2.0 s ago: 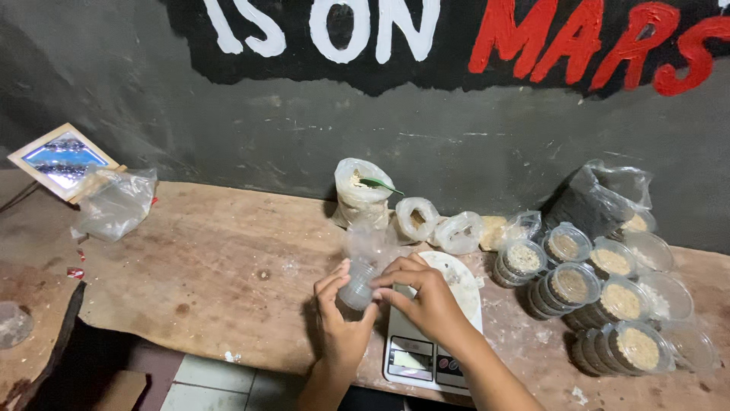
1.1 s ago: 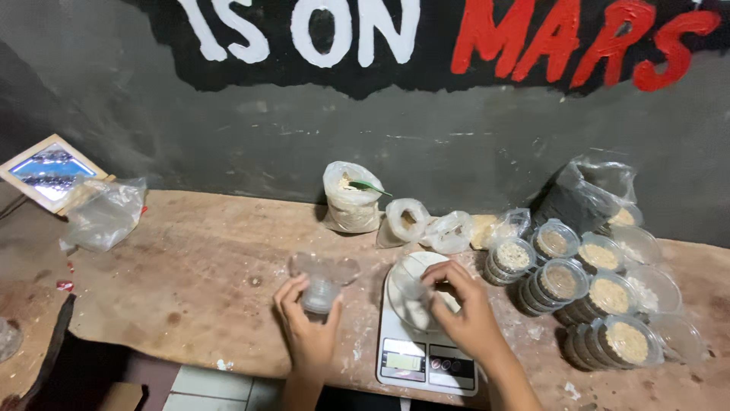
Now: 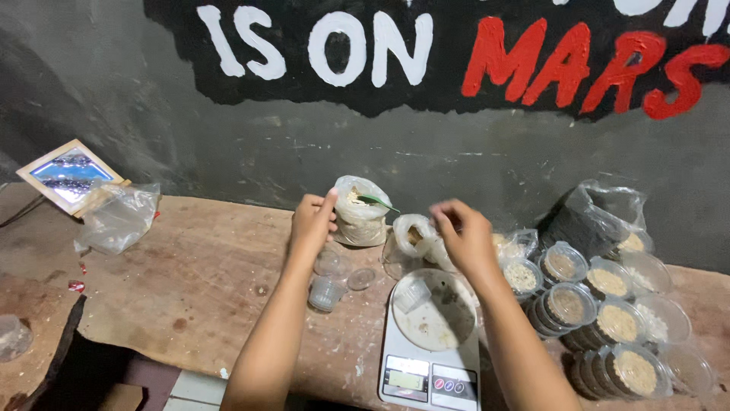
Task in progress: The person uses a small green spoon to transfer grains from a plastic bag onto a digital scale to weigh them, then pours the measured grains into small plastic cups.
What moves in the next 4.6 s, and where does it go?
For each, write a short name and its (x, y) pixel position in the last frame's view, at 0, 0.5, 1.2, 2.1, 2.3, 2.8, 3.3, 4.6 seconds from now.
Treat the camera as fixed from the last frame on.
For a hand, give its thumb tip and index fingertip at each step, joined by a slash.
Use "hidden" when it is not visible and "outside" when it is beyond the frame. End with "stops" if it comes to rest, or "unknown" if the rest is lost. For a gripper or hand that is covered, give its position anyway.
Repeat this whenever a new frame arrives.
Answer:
small clear plastic cup with hinged lid: (411, 295) (411, 295) (411, 295) (411, 295) (411, 295) (411, 295) (411, 295) (409, 312)
left hand: (336, 194)/(330, 206) (340, 209)/(338, 203) (345, 190)/(345, 197) (341, 214)/(336, 211) (343, 213)/(333, 206) (342, 190)/(342, 193) (344, 216)/(349, 208) (422, 319)/(420, 316)
right hand: (435, 214)/(430, 213) (388, 191)/(385, 191) (382, 194)/(382, 208) (387, 210)/(384, 208) (381, 204)/(382, 208) (375, 196)/(373, 201) (389, 228)/(375, 200) (387, 180)/(378, 183)

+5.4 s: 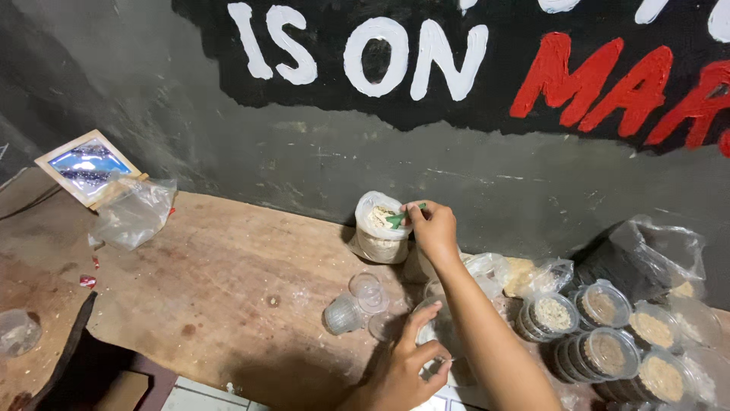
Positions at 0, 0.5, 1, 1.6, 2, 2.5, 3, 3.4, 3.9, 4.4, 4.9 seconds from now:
small clear plastic cup with hinged lid: (431, 363) (439, 362) (438, 354) (446, 348) (437, 342) (444, 337) (446, 337) (450, 335) stops
small green spoon: (403, 216) (404, 215) (405, 212) (422, 208) (472, 249) (474, 325) (469, 333) (483, 319) (470, 237) (399, 215) (399, 215)
left hand: (445, 360)/(444, 363) (452, 366)/(450, 361) (451, 365)/(449, 361) (455, 372)/(443, 340) (456, 362)/(433, 327) (462, 355)/(439, 324) (462, 355)/(441, 321) (464, 364)/(434, 337) (366, 264)/(361, 246) (362, 241)/(361, 226) (367, 243)/(366, 226)
right hand: (413, 206)/(401, 211) (410, 207)/(399, 210) (417, 204)/(405, 206) (442, 201)/(429, 201) (496, 242)/(481, 239) (494, 320)/(481, 319) (482, 342)/(475, 335) (499, 331)/(492, 322) (489, 234)/(479, 231) (402, 203)/(399, 208) (401, 208)/(398, 215)

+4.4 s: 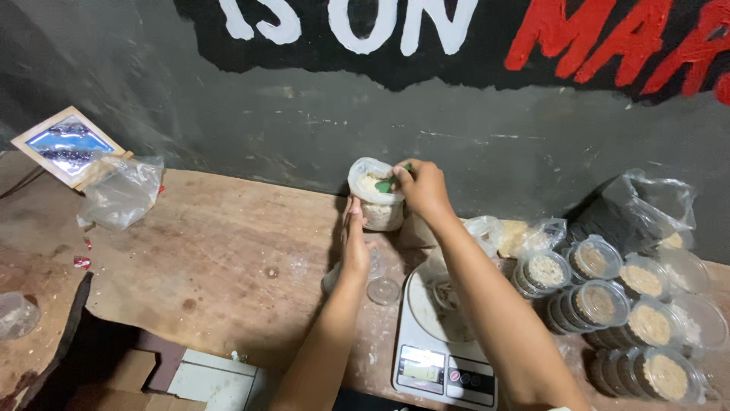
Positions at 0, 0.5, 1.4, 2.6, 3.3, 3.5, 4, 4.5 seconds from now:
small green spoon: (392, 180) (392, 181) (402, 172) (479, 279) (470, 291) (515, 279) (409, 174) (392, 180)
left hand: (356, 208)/(354, 193) (361, 209)/(359, 193) (379, 278)/(371, 247) (402, 318)/(401, 284) (414, 311)/(423, 286) (357, 284)/(357, 254) (348, 225)/(342, 203) (355, 209)/(349, 193)
right hand: (395, 168)/(392, 173) (394, 173)/(391, 180) (422, 160)/(410, 162) (497, 274)/(486, 273) (481, 297)/(476, 290) (541, 291)/(531, 286) (416, 161)/(414, 160) (394, 169)/(399, 171)

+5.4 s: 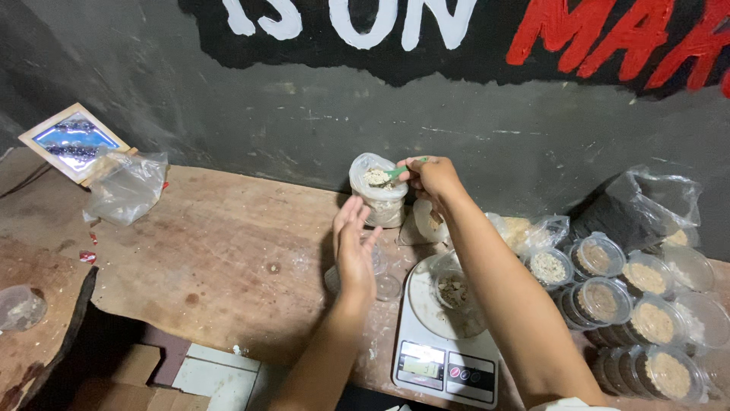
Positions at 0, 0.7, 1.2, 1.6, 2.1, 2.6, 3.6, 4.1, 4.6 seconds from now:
small green spoon: (395, 172) (439, 201) (483, 286) (484, 280) (477, 277) (521, 267) (452, 199) (387, 175) (389, 180)
left hand: (352, 216)/(351, 196) (386, 222)/(423, 218) (413, 278)/(454, 276) (400, 307)/(438, 307) (384, 302)/(420, 295) (355, 296)/(394, 280) (312, 252)/(339, 227) (328, 213)/(352, 197) (330, 217)/(348, 200)
right hand: (405, 161)/(398, 167) (458, 184)/(446, 187) (504, 271)/(492, 274) (505, 267)/(491, 273) (489, 274)/(483, 268) (544, 267)/(533, 262) (468, 194)/(459, 191) (388, 164)/(384, 171) (391, 172)/(392, 178)

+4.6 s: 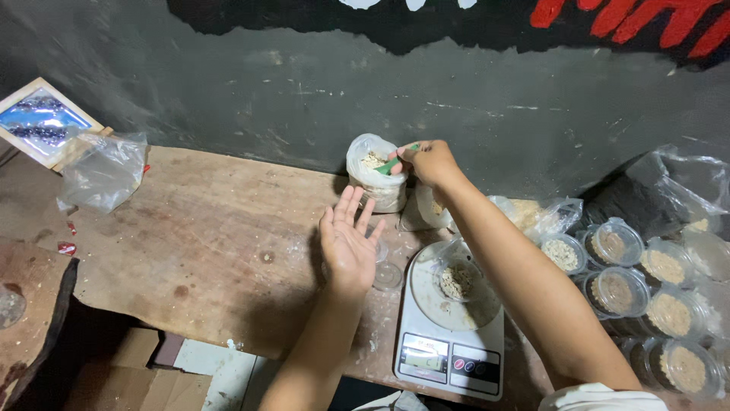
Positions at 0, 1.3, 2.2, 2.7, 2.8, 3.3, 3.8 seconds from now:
small green spoon: (391, 163) (436, 184) (494, 270) (493, 271) (496, 273) stops
left hand: (327, 206)/(347, 185) (386, 216)/(422, 199) (426, 281)/(450, 270) (436, 274)/(455, 253) (464, 272)/(467, 247) (453, 266)/(472, 238) (366, 254)/(391, 229)
right hand: (394, 154)/(395, 160) (462, 166)/(447, 168) (520, 258)/(504, 258) (509, 269)/(500, 266) (513, 270)/(500, 267) (509, 278)/(496, 277) (516, 276)/(503, 273)

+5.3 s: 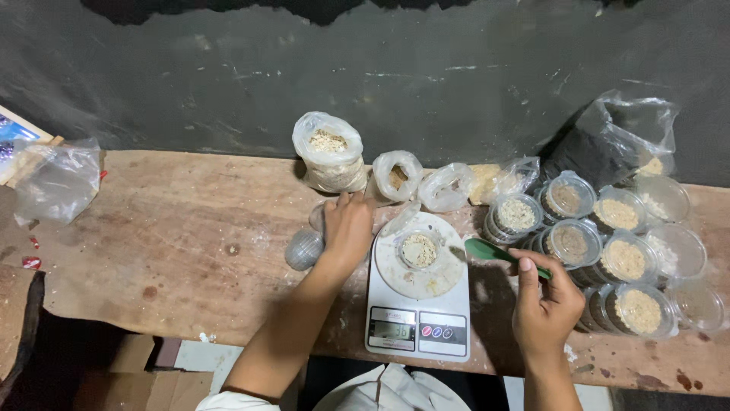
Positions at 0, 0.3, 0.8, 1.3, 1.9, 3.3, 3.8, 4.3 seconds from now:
small green spoon: (497, 253) (497, 256) (475, 258) (376, 126) (338, 142) (422, 212) (445, 236) (452, 234)
left hand: (359, 216)/(369, 212) (360, 232)/(366, 239) (410, 251)/(412, 236) (303, 191)/(296, 172) (301, 178)/(296, 157) (355, 214)/(401, 200) (341, 261)/(381, 247) (332, 262)/(369, 245)
right hand: (529, 260)/(517, 255) (530, 261)/(516, 256) (504, 263)/(492, 259) (391, 116)/(381, 115) (341, 128)/(335, 133) (448, 190)/(431, 192) (468, 220)/(456, 222) (479, 219)/(466, 224)

